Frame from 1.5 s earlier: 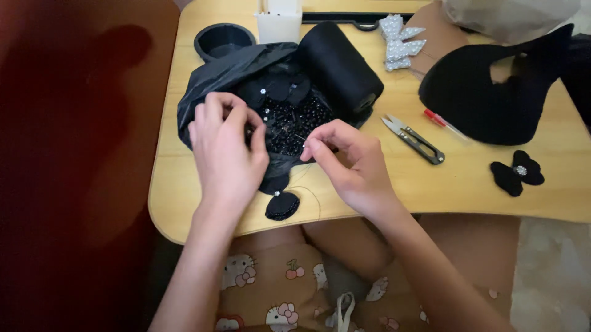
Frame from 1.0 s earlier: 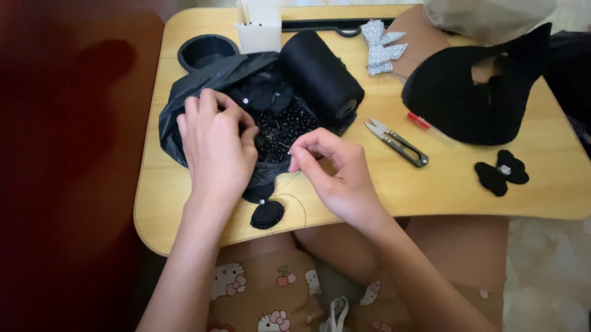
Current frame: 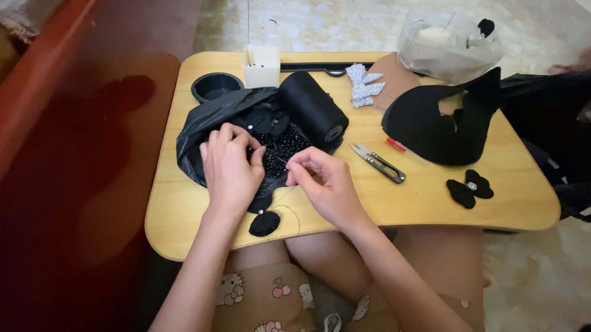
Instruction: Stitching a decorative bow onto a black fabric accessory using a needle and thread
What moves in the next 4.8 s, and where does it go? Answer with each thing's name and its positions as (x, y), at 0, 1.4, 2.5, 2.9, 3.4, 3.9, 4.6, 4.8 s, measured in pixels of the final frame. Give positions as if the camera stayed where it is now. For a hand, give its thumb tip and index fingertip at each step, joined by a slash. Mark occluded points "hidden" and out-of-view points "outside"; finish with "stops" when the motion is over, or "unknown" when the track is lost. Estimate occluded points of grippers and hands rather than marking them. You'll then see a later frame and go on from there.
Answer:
sewing needle with black thread: (283, 161) (287, 164) (286, 163) (296, 157) (293, 159) (295, 161) (293, 155) (293, 155)
left hand: (263, 152)/(255, 155) (257, 147)/(256, 147) (273, 156)/(266, 157) (286, 154)/(276, 139) (290, 156)/(282, 143) (294, 158)/(287, 146) (235, 154)/(234, 153) (247, 157)/(242, 159)
right hand: (293, 167)/(287, 172) (297, 169)/(291, 174) (296, 169)/(288, 173) (306, 162)/(300, 161) (302, 169)/(291, 163) stops

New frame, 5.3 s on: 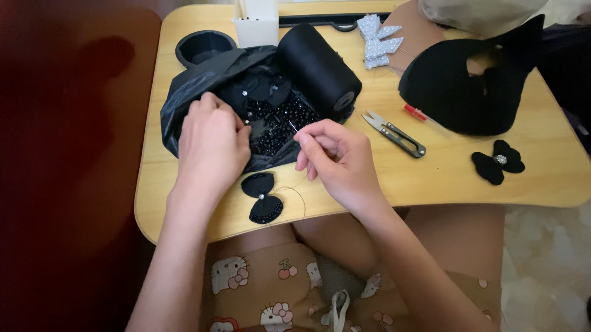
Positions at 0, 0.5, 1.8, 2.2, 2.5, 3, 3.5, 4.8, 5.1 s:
sewing needle with black thread: (293, 127) (295, 126) (296, 128) (296, 129) (300, 126) (307, 125) (312, 120) stops
left hand: (244, 133)/(235, 137) (255, 112)/(251, 119) (286, 114)/(276, 110) (286, 115)/(278, 110) (292, 119)/(282, 111) (294, 131)/(278, 112) (306, 134)/(294, 120) (261, 99)/(258, 103) (297, 115)/(286, 106)
right hand: (304, 138)/(294, 141) (305, 136)/(296, 140) (306, 137)/(296, 136) (306, 137)/(296, 136) (308, 135)/(298, 134) (318, 127)/(309, 127) (316, 130)/(308, 132) (316, 128)/(309, 130) (317, 129)/(304, 132)

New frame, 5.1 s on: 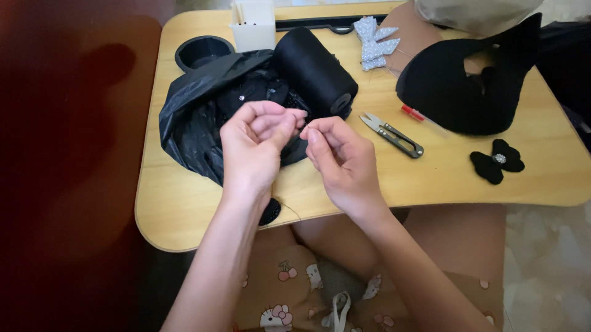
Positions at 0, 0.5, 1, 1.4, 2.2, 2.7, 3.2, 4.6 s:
black beaded fabric bow: (270, 210) (270, 210) (270, 210) (270, 210) (270, 210) (270, 210) (272, 184) (296, 186)
sewing needle with black thread: (306, 124) (303, 124) (305, 124) (308, 124) (339, 123) hidden hidden (313, 142)
left hand: (292, 119)/(281, 110) (296, 117)/(289, 109) (296, 113)/(292, 111) (300, 116)/(292, 112) (339, 136)/(313, 120) (285, 129)/(272, 114) (265, 129)/(251, 116) (306, 151)/(307, 146)
right hand: (311, 133)/(299, 136) (309, 136)/(299, 136) (311, 135)/(300, 133) (313, 133)/(301, 131) (349, 122)/(343, 121) (466, 89)/(446, 105) (471, 99)/(470, 119) (326, 145)/(323, 159)

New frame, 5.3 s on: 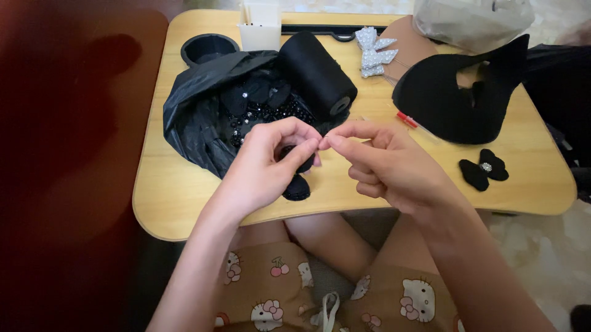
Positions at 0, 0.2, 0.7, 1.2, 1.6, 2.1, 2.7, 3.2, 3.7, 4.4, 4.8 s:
black beaded fabric bow: (297, 175) (300, 180) (307, 181) (306, 173) (309, 175) (306, 177) (304, 178) (309, 179) stops
left hand: (311, 147)/(320, 150) (313, 173)/(319, 162) (304, 168)/(311, 165) (303, 158)/(310, 157) (308, 159)/(309, 158) (308, 157)/(308, 159) (306, 162)/(307, 163) (312, 162)/(313, 164) (311, 158)/(313, 161) stops
right hand: (336, 142)/(326, 150) (342, 146)/(331, 155) (339, 157)/(330, 163) (333, 146)/(333, 157) (331, 145)/(335, 155) (337, 144)/(327, 151) (339, 149)/(332, 162) (334, 150)/(332, 158) (337, 147)/(331, 153) (334, 147)/(334, 152) (340, 146)/(332, 152)

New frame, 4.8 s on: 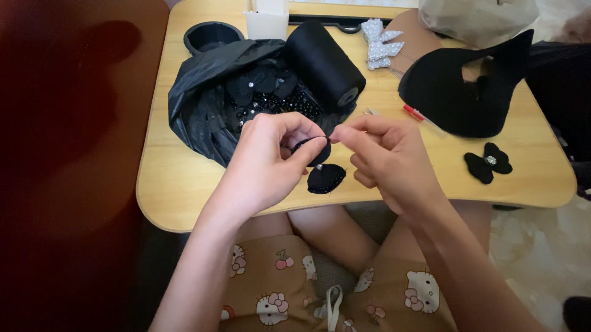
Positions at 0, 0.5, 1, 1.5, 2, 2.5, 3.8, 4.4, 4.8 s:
black beaded fabric bow: (319, 167) (323, 174) (289, 153) (205, 140) (201, 154) (250, 169) (204, 155) (273, 139) (279, 143)
sewing needle with black thread: (329, 137) (327, 143) (402, 109) (471, 100) (411, 100) (270, 82) (487, 59) (278, 118) (284, 120)
left hand: (318, 146)/(319, 151) (321, 151)/(326, 155) (284, 134)/(291, 132) (195, 123)/(203, 126) (190, 136)/(196, 138) (247, 151)/(252, 149) (188, 136)/(193, 137) (262, 120)/(266, 116) (269, 124)/(274, 119)
right hand: (345, 136)/(338, 142) (337, 147)/(332, 145) (413, 106)/(405, 109) (486, 97)/(477, 108) (422, 107)/(420, 108) (277, 88)/(273, 78) (488, 65)/(477, 80) (297, 133)/(283, 129) (296, 139)/(285, 137)

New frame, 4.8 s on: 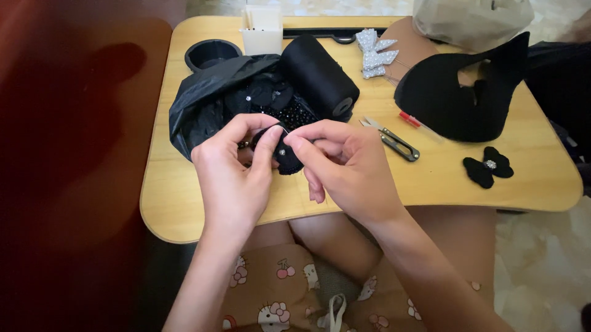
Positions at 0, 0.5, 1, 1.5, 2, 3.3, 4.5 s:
black beaded fabric bow: (282, 152) (289, 152) (292, 152) (299, 150) (301, 161) (246, 181) (221, 175)
sewing needle with black thread: (285, 131) (292, 130) (295, 129) (303, 127) (307, 123) (483, 99) (447, 91)
left hand: (272, 134)/(277, 130) (282, 133)/(285, 129) (285, 133)/(289, 128) (293, 132)/(294, 128) (307, 145)/(312, 134) (248, 168)/(251, 162) (213, 158)/(220, 162)
right hand: (298, 148)/(287, 147) (304, 147)/(293, 144) (306, 145)/(296, 144) (311, 139)/(305, 147) (315, 132)/(302, 130) (498, 90)/(488, 102) (441, 93)/(426, 109)

